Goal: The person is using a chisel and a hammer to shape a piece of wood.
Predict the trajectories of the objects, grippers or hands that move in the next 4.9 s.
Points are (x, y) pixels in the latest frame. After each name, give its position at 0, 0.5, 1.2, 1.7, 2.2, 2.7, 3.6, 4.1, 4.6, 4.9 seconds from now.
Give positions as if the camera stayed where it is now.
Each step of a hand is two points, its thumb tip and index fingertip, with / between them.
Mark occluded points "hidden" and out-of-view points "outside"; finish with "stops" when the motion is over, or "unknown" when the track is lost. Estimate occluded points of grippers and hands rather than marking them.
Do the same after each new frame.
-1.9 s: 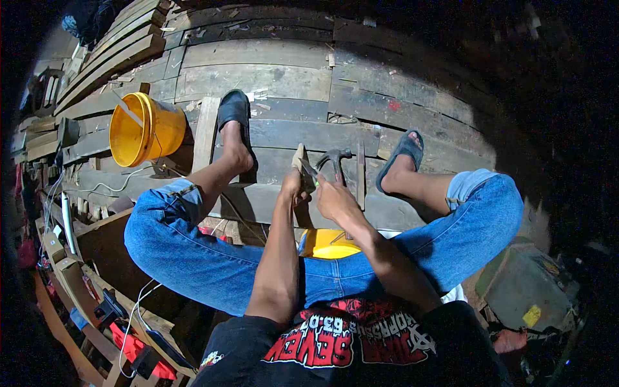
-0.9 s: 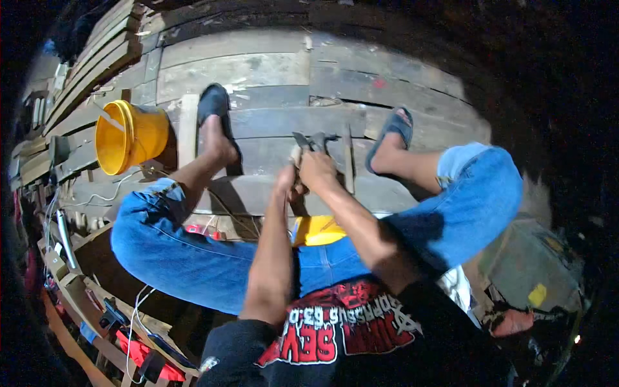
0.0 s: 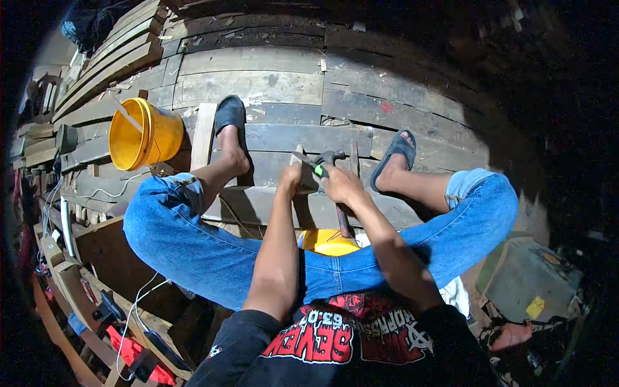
left hand: (298, 159)/(305, 171) (298, 165)/(307, 172) (293, 165)/(297, 170) (292, 167)/(294, 181) (293, 166)/(292, 181) (293, 166)/(288, 179) (293, 165)/(293, 181) (292, 171)/(293, 186) (291, 165)/(296, 179) (292, 165)/(297, 176)
right hand: (326, 179)/(329, 169) (320, 184)/(320, 172) (326, 173)/(323, 166) (317, 184)/(316, 172) (320, 175)/(319, 164) (321, 176)/(319, 163) (319, 177)/(318, 165) (334, 178)/(339, 175) (324, 180)/(329, 176) (320, 192)/(322, 179)

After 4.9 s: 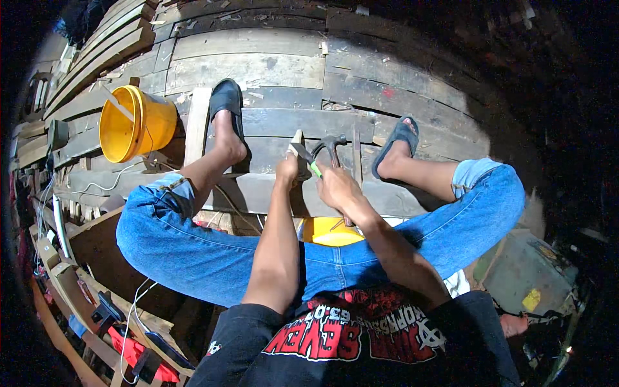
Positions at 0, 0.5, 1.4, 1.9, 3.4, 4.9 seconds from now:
green-handled chisel: (313, 167) (312, 167) (311, 169) (319, 135) (311, 168) (316, 168)
right hand: (322, 181)/(324, 167) (320, 184)/(319, 168) (314, 188)/(315, 167) (323, 149)/(326, 147) (317, 175)/(323, 175) (318, 164)/(319, 177)

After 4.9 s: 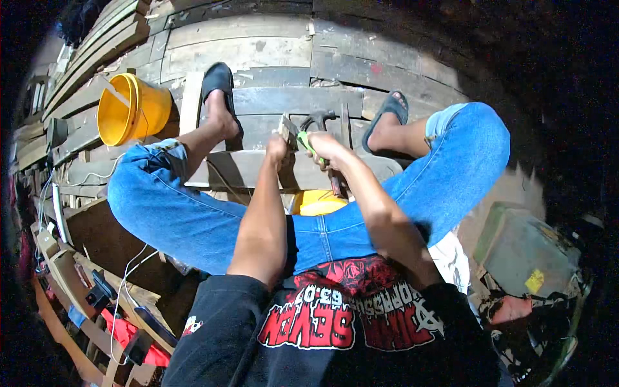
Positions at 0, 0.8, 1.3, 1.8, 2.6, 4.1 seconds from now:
green-handled chisel: (304, 138) (302, 139) (309, 126) (310, 137) (299, 143) (301, 142)
left hand: (276, 131)/(284, 143) (287, 131)/(293, 139) (295, 134)/(307, 145) (288, 129)/(296, 132) (286, 131)/(290, 139) (287, 134)/(291, 138)
right hand: (305, 134)/(307, 147) (309, 143)/(311, 143) (313, 135)/(317, 138) (314, 138)/(317, 142) (305, 148)/(308, 145) (310, 150)/(308, 146)

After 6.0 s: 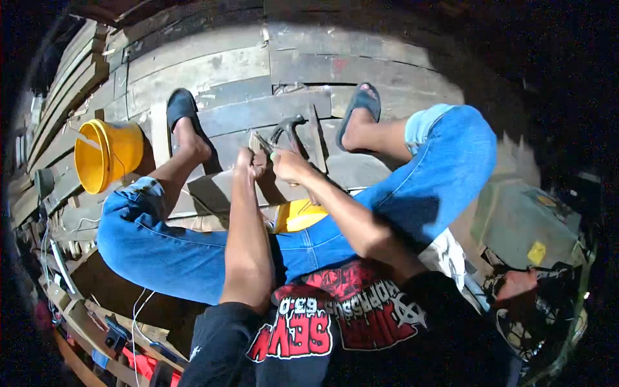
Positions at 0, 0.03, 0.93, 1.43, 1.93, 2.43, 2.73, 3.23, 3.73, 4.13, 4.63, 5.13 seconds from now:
green-handled chisel: (273, 155) (273, 154) (277, 138) (271, 153) (278, 155) (275, 157) (272, 147) (278, 130) (279, 154) (276, 152) (283, 140) (276, 155)
left hand: (254, 147)/(258, 148) (253, 147)/(257, 149) (250, 147)/(254, 148) (246, 144)/(253, 146) (259, 156)/(263, 164) (262, 155)/(267, 162) (260, 158)/(264, 166) (262, 153)/(266, 162) (262, 152)/(263, 163) (265, 156)/(264, 164) (264, 149)/(260, 151) (264, 152)/(262, 158)
right hand: (278, 157)/(277, 157) (278, 158)/(276, 158) (276, 144)/(281, 146) (274, 154)/(275, 152) (284, 157)/(286, 159) (279, 161)/(283, 155) (276, 155)/(278, 154) (283, 132)/(282, 134) (282, 158)/(288, 157) (282, 161)/(284, 157) (284, 149)/(286, 149) (283, 159)/(286, 158)

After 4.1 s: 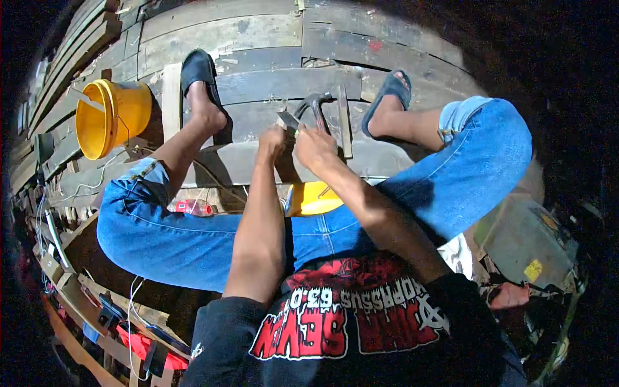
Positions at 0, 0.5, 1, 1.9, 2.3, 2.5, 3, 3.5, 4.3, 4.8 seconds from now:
green-handled chisel: (299, 129) (307, 117) (299, 132) (304, 116) (299, 128) (298, 131) (302, 135) (308, 121) (299, 132) (292, 127)
left hand: (282, 131)/(280, 138) (281, 123)/(276, 124) (283, 126)/(279, 132) (281, 121)/(279, 131) (284, 128)/(282, 133) (283, 124)/(281, 132) (284, 124)/(279, 131) (281, 124)/(278, 131) (284, 130)/(281, 134) (281, 125)/(278, 130)
right hand: (304, 139)/(306, 135) (307, 127)/(309, 126) (306, 138)/(308, 136) (305, 116)/(308, 118) (303, 132)/(307, 132) (303, 133)/(306, 132) (297, 130)/(298, 136) (306, 117)/(307, 128) (302, 134)/(305, 138) (296, 133)/(300, 136)

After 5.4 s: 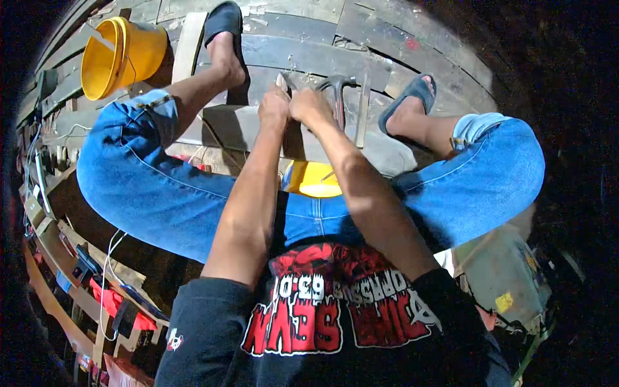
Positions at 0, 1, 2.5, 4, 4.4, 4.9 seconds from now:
carved wooden piece: (280, 84) (316, 27) hidden outside outside outside
green-handled chisel: (293, 93) (401, 5) hidden outside outside outside
left hand: (282, 93)/(276, 95) (321, 40)/(315, 34) unknown
right hand: (299, 95)/(302, 101) (405, 16)/(415, 45) unknown

